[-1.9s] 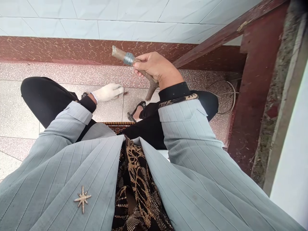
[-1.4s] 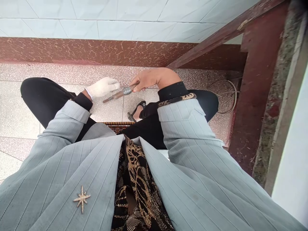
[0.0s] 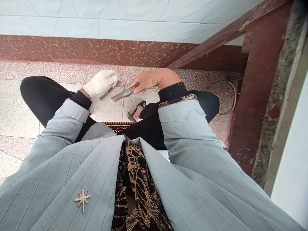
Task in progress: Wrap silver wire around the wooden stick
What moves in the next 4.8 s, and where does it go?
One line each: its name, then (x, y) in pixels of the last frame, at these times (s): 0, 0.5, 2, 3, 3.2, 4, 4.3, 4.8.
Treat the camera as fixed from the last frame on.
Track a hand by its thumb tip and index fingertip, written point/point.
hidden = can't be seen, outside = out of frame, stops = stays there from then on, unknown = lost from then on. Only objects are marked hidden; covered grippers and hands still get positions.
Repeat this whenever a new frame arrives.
crooked wooden stick: (133, 89) (145, 51) (138, 62) (143, 55) (138, 63) (144, 56) (140, 58) (133, 85)
silver wire: (127, 92) (140, 36) (129, 60) (137, 43) (129, 62) (137, 44) (132, 55) (124, 89)
short thin brown stick: (108, 91) (107, 96) (105, 99) (103, 98) stops
left hand: (118, 76)/(112, 85) (123, 83)/(117, 90) (122, 87)/(115, 91) (120, 83)/(116, 90) (120, 85)/(114, 91) unknown
right hand: (133, 94)/(129, 94) (139, 46)/(132, 50) (119, 77)/(120, 81) (125, 71)/(119, 64) (119, 81)/(115, 74) (136, 60)/(127, 56) (131, 65)/(131, 64) (129, 92)/(126, 90)

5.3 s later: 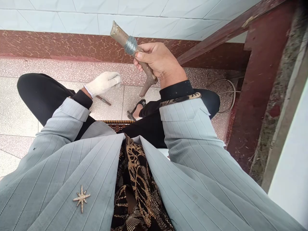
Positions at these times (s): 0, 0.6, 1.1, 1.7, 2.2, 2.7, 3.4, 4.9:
crooked wooden stick: (139, 54) (133, 85) (146, 49) (133, 76) (136, 81) (139, 57) (146, 51) hidden
silver wire: (130, 46) (124, 90) (140, 33) (125, 78) (127, 83) (130, 54) (140, 37) (131, 56)
short thin brown stick: (102, 99) (99, 102) (101, 99) (104, 99) (102, 99) (103, 102) (102, 103) (106, 105)
left hand: (120, 79)/(116, 87) (117, 80)/(113, 86) (121, 74)/(116, 84) (120, 87)/(115, 92) (120, 77)/(114, 84) (121, 82)/(116, 89) (121, 76)/(118, 85) (121, 81)/(117, 88)
right hand: (133, 64)/(121, 54) (132, 90)/(128, 91) (140, 45)/(129, 48) (131, 81)/(130, 80) (133, 88)/(127, 87) (121, 71)/(122, 81) (142, 52)/(128, 72) unknown

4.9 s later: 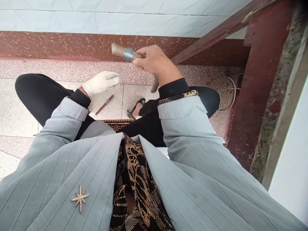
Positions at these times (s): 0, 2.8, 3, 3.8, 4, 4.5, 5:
crooked wooden stick: hidden (133, 72) (133, 71) (135, 62) (132, 80) (142, 62) (136, 60)
silver wire: (128, 55) (125, 75) (124, 88) (126, 61) (124, 83) (135, 59) (128, 59)
short thin brown stick: (104, 105) (106, 101) (106, 100) (110, 100) stops
left hand: (119, 80)/(115, 87) (116, 83)/(112, 88) (114, 81)/(110, 86) (117, 83)/(114, 89) (116, 85)/(113, 89) (118, 72)/(114, 81) (117, 80)/(115, 88)

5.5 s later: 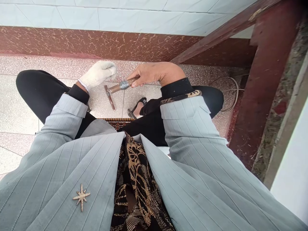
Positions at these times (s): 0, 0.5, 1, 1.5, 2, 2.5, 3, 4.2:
crooked wooden stick: (132, 81) (151, 39) (134, 81) (138, 64) (135, 75) (133, 83) (144, 48) (139, 57)
silver wire: (124, 85) (147, 18) (126, 85) (128, 62) (131, 55) (125, 88) (139, 34) (130, 52)
left hand: (113, 72)/(112, 78) (119, 76)/(117, 83) (117, 78)/(114, 84) (118, 70)/(114, 78) (121, 77)/(117, 86) (114, 70)/(112, 77) (120, 67)/(119, 79) (120, 72)/(118, 80)
right hand: (132, 87)/(127, 87) (146, 32)/(138, 33) (134, 85)/(131, 85) (131, 74)/(124, 72) unknown

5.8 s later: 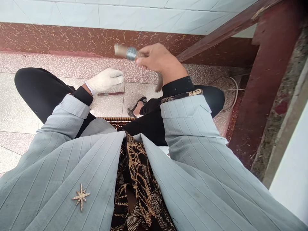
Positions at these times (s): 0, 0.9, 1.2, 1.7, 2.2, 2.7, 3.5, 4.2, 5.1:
crooked wooden stick: (140, 55) (149, 40) (136, 66) (137, 64) (152, 45) (134, 79) (143, 53) (139, 65) (135, 83)
silver wire: (131, 53) (144, 21) (128, 68) (129, 64) (146, 29) (126, 81) (134, 50) (130, 65) (127, 88)
short thin brown stick: (111, 94) (110, 92) (110, 92) (110, 93) (108, 94) (108, 91) (107, 94) (106, 93) (103, 92)
left hand: (120, 79)/(116, 84) (122, 77)/(121, 85) (119, 76)/(115, 82) (119, 70)/(115, 76) (123, 83)/(119, 89) (114, 69)/(113, 75) (121, 79)/(118, 86) (120, 71)/(116, 77) (116, 69)/(115, 75)
right hand: (122, 83)/(124, 84) (142, 33)/(133, 35) (131, 73)/(132, 74) (132, 74)/(127, 77) (141, 39)/(135, 40) (133, 84)/(129, 84) (129, 58)/(134, 59) (132, 73)/(128, 70) (136, 89)/(129, 88)

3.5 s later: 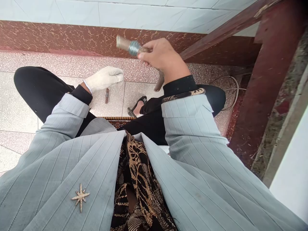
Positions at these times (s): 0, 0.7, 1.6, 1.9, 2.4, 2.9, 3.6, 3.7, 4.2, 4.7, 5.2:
crooked wooden stick: (143, 51) (139, 64) (135, 83) (140, 61) (135, 55) (128, 66) (143, 34) (138, 50) (130, 69) (151, 25) (134, 64)
silver wire: (134, 48) (130, 64) (127, 87) (130, 60) (125, 46) (121, 70) (130, 30) (127, 48) (120, 77) (138, 17) (124, 68)
short thin brown stick: (107, 93) (106, 92) (103, 92) (104, 91) (96, 93) (97, 86) (108, 79) (109, 78) (100, 88) (102, 77) (112, 70)
left hand: (121, 78)/(118, 86) (120, 70)/(116, 76) (116, 68)/(115, 74) (117, 71)/(115, 78) (117, 75)/(113, 81) (114, 68)/(110, 73) (117, 67)/(115, 75) (116, 68)/(112, 75) (115, 66)/(114, 71) (120, 65)/(116, 74) (111, 58)/(110, 65)
right hand: (129, 56)/(134, 57) (132, 72)/(128, 69) (136, 88)/(129, 88) (135, 70)/(131, 66) (126, 55)/(129, 56) (128, 72)/(127, 75) (133, 43)/(133, 46) (131, 57)/(132, 58) (128, 77)/(123, 79) (138, 31)/(137, 35) (132, 71)/(128, 74)

